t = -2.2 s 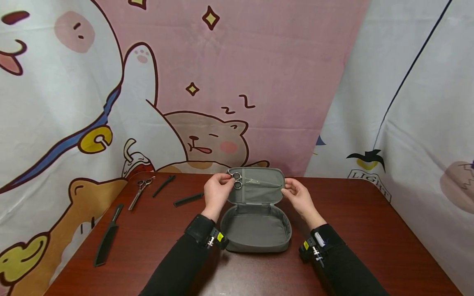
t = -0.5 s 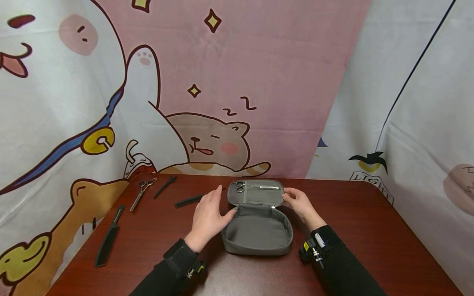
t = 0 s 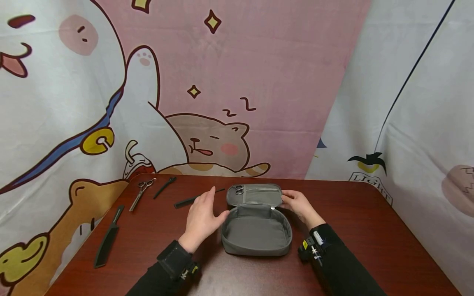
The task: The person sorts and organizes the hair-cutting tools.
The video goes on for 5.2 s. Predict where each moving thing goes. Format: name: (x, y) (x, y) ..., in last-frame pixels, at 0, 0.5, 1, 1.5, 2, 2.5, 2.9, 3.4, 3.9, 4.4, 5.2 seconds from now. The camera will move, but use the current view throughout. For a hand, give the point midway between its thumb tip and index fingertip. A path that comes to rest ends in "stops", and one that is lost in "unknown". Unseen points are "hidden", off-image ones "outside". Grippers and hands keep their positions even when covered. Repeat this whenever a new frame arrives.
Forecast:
right hand: (283, 195) (283, 198) (283, 200) (283, 200) (286, 199) (293, 198) (299, 196) (298, 198) (296, 199) (291, 199) (287, 199)

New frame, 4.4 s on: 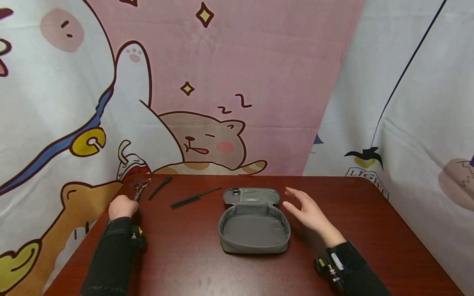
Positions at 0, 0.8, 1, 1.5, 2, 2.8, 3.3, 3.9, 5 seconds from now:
silver thinning scissors: (139, 192) (142, 194) (142, 193) (155, 184) (173, 179) (210, 178) (224, 180) (241, 185) (245, 189)
left hand: (132, 209) (144, 205) (146, 203) (158, 196) (175, 192) (212, 195) (226, 200) (240, 205) (246, 210)
right hand: (288, 196) (285, 197) (283, 196) (271, 193) (263, 191) (262, 186) (258, 184) (251, 187) (245, 192)

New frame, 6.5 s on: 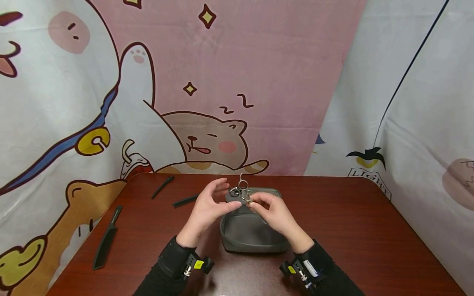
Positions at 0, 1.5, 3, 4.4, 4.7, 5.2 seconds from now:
silver thinning scissors: (247, 199) (247, 206) (247, 211) (239, 206) (234, 204) (227, 201)
left hand: (235, 191) (242, 199) (239, 206) (227, 205) (221, 203) (214, 200)
right hand: (251, 205) (252, 209) (252, 212) (269, 193) (274, 191) (282, 188)

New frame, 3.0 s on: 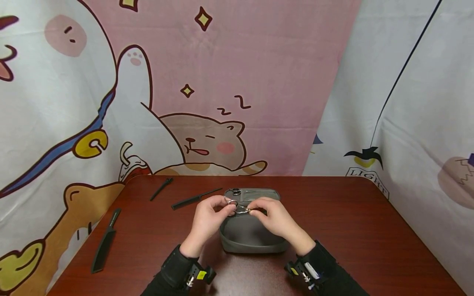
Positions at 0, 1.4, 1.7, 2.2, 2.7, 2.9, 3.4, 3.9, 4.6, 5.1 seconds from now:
silver hair-cutting scissors: (247, 192) (247, 192) (247, 192) (247, 192) (247, 192) (247, 192) (247, 192) (248, 192) (249, 184) (249, 181)
silver thinning scissors: (245, 211) (238, 207) (232, 205) (225, 202) (221, 202) (220, 202) (219, 203) (218, 203) (213, 200) (212, 199)
left hand: (237, 207) (225, 206) (219, 204) (212, 201) (208, 201) (207, 202) (206, 202) (205, 202) (200, 202) (199, 200)
right hand: (250, 212) (267, 194) (272, 191) (280, 189) (282, 190) (283, 192) (282, 196) (280, 198) (281, 192) (281, 190)

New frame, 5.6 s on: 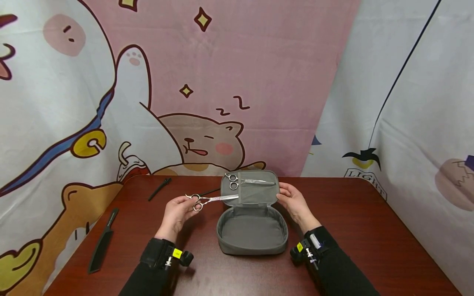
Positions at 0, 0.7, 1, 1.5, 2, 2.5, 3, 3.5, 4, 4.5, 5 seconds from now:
silver thinning scissors: (211, 199) (216, 198) (221, 198) (228, 198) (234, 198) (238, 198) (241, 199) (245, 198) stops
left hand: (197, 201) (204, 199) (208, 199) (214, 198) (219, 197) (225, 196) (228, 196) (232, 196) (231, 195) (225, 194) (227, 210)

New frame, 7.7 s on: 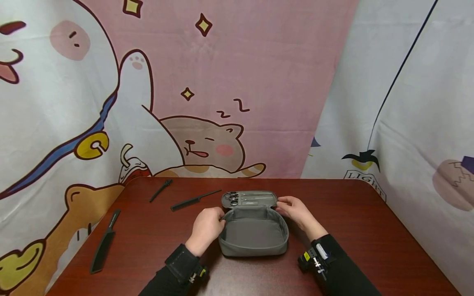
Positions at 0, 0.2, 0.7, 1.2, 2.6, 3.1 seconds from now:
left hand: (226, 221) (226, 221) (226, 220) (223, 219) (195, 211) (170, 206)
right hand: (280, 203) (280, 206) (280, 216) stops

